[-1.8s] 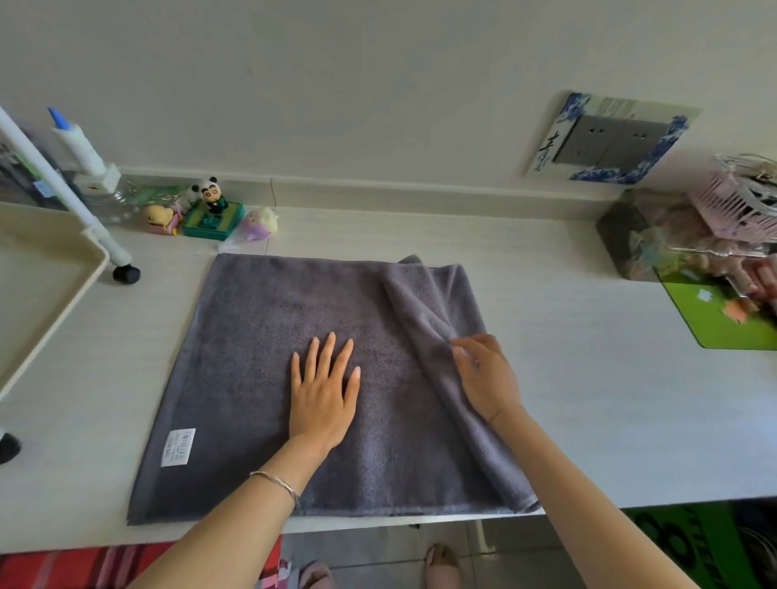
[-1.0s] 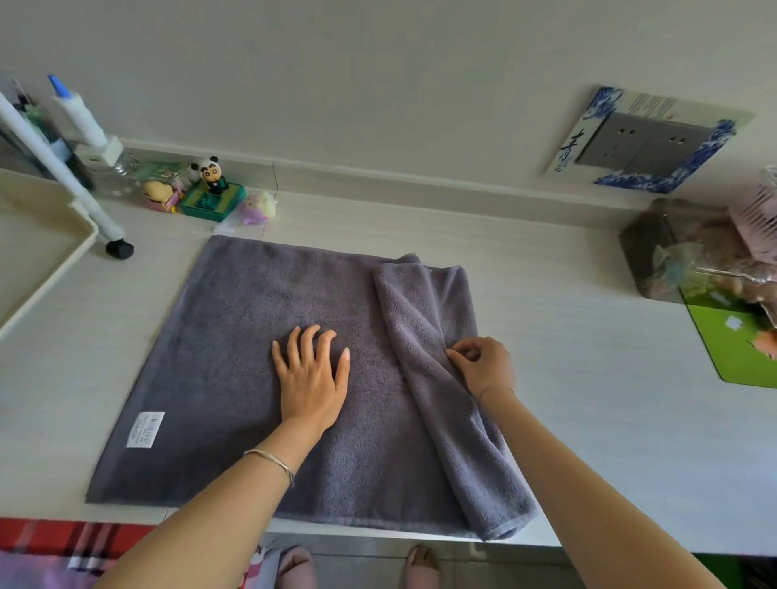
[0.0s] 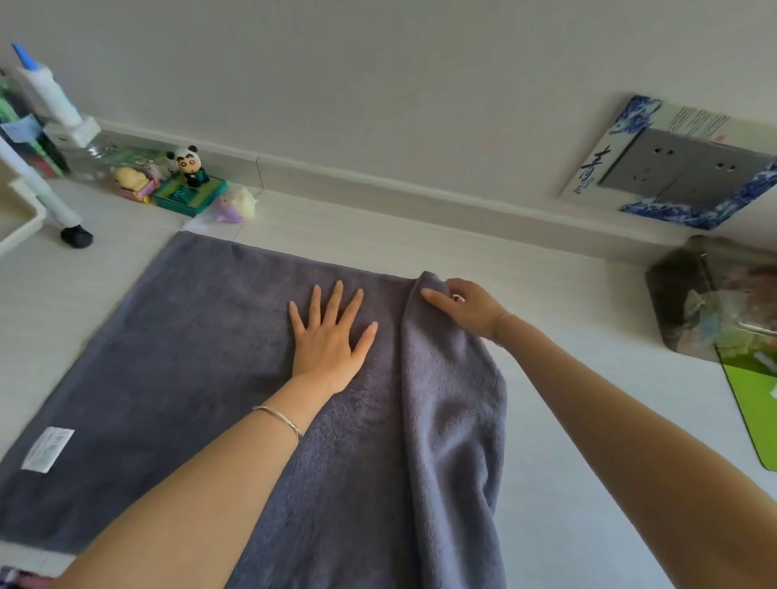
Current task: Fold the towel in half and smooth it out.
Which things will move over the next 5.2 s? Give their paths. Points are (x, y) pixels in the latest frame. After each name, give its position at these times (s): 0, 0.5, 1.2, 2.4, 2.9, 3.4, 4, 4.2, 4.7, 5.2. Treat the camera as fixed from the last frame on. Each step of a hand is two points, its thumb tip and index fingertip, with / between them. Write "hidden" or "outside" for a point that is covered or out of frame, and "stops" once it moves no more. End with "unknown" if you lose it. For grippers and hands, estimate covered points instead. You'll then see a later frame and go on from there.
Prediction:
gray towel: (291, 401) (300, 395) (303, 393) (322, 395) (302, 392) (289, 401) (296, 401) (298, 403) (399, 373) (405, 380)
left hand: (371, 323)/(358, 286) (376, 325)/(358, 287) (378, 323)/(358, 287) (371, 320)/(353, 285) (355, 408)/(353, 375) (299, 420)/(295, 381) (307, 458)/(305, 423) (314, 453)/(312, 417) (418, 438)/(410, 400) (390, 444)/(385, 418)
right hand: (424, 288)/(440, 309) (471, 277)/(480, 293) (480, 317)/(485, 308) (482, 388)/(495, 349) (382, 426)/(403, 388) (392, 473)/(420, 429) (534, 515)/(557, 505) (531, 507)/(533, 521) (626, 522)/(617, 540) (648, 553)/(634, 539)

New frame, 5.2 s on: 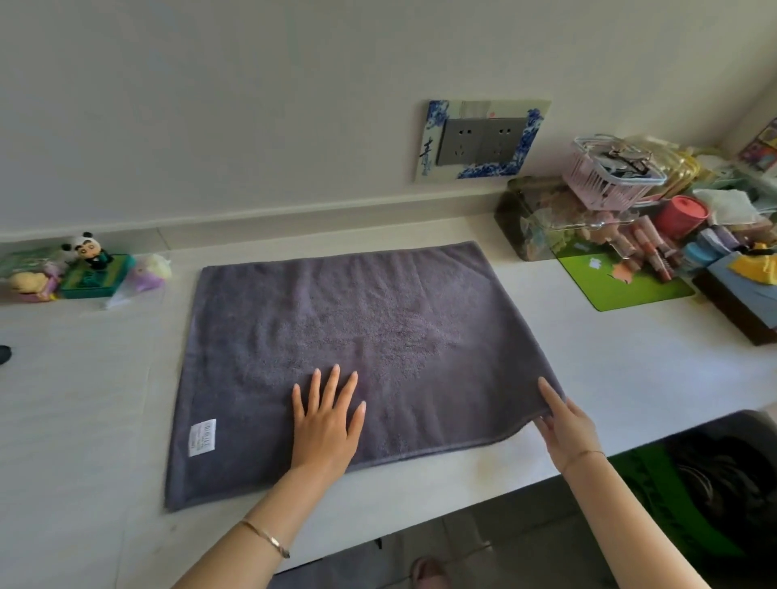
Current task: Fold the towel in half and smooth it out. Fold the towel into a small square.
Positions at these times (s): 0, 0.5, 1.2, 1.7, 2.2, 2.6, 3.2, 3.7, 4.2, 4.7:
gray towel: (354, 350) (281, 357) (246, 373) (249, 374) (257, 371) (265, 368) (274, 368) (284, 360) (273, 354) (266, 363)
left hand: (361, 397)/(351, 388) (170, 455)/(199, 442) (127, 444)/(169, 447) (159, 456)/(153, 470) (175, 380)/(172, 391) (248, 353)/(246, 322) (227, 316)/(198, 299) (251, 286)/(233, 264) (277, 349)/(266, 319) (245, 441)/(240, 397)
right hand: (540, 382)/(535, 382) (219, 384)/(216, 387) (147, 461)/(139, 440) (221, 416)/(220, 399) (305, 384)/(313, 350) (270, 350)/(278, 322) (317, 314)/(330, 285) (286, 283)/(296, 258) (301, 319)/(303, 293) (336, 407)/(340, 367)

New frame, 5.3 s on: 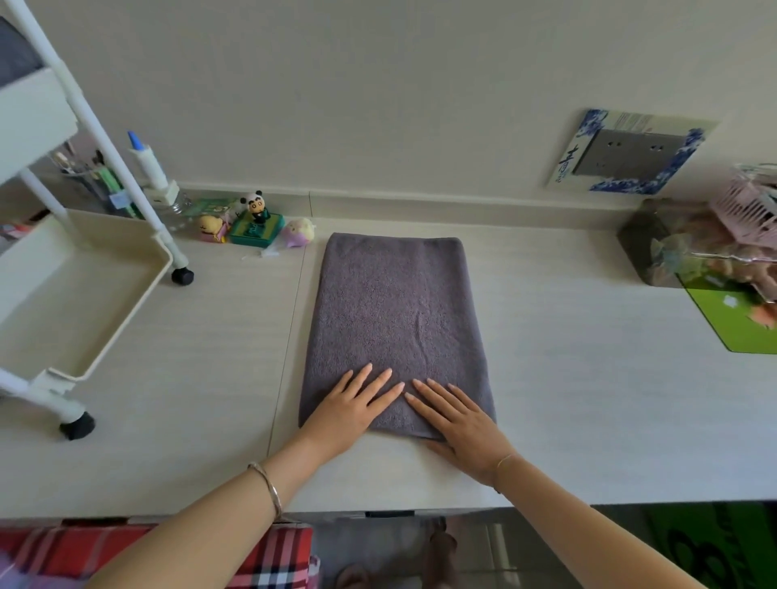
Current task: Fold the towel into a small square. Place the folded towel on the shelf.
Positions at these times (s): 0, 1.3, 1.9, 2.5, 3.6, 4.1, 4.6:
gray towel: (396, 325) (408, 368) (416, 354) (409, 360) (410, 360) (397, 359) (204, 261)
left hand: (368, 416)/(394, 390) (338, 320)/(328, 319) (337, 340)/(338, 347) (404, 336)/(402, 318) (347, 367)/(311, 371) (337, 364)/(335, 361) (82, 302)/(128, 286)
right hand: (422, 435)/(413, 394) (477, 334)/(481, 341) (492, 349)/(500, 371) (414, 341)/(410, 314) (476, 373)/(496, 363) (472, 355)/(462, 360) (295, 230)/(288, 232)

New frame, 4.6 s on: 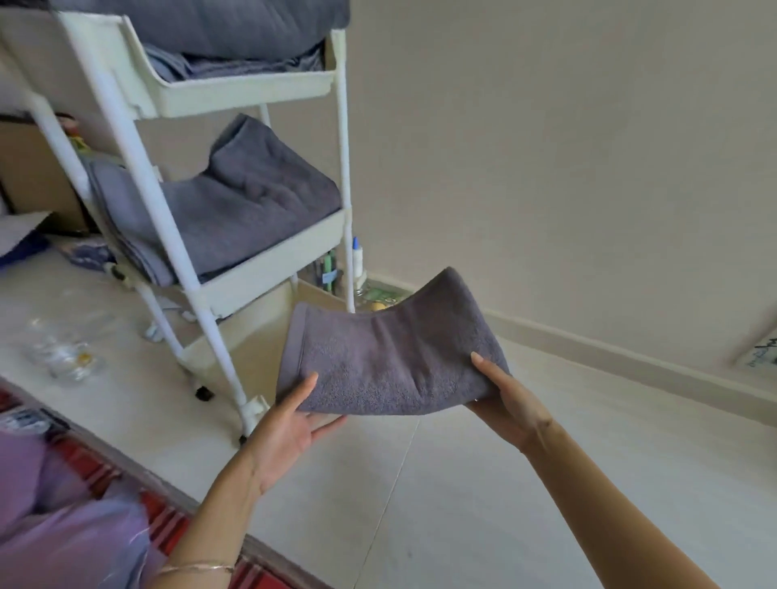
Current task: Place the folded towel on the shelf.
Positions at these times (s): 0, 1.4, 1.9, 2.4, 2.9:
gray towel: (393, 357) (276, 323) (275, 327) stops
left hand: (327, 372)/(336, 358) (253, 342)/(231, 357) (275, 319)/(257, 297) (270, 346)/(236, 338) (269, 343)/(239, 333)
right hand: (466, 352)/(453, 347) (312, 301)/(311, 293) (314, 301)/(312, 293) (293, 326)/(285, 305) (288, 325)/(282, 310)

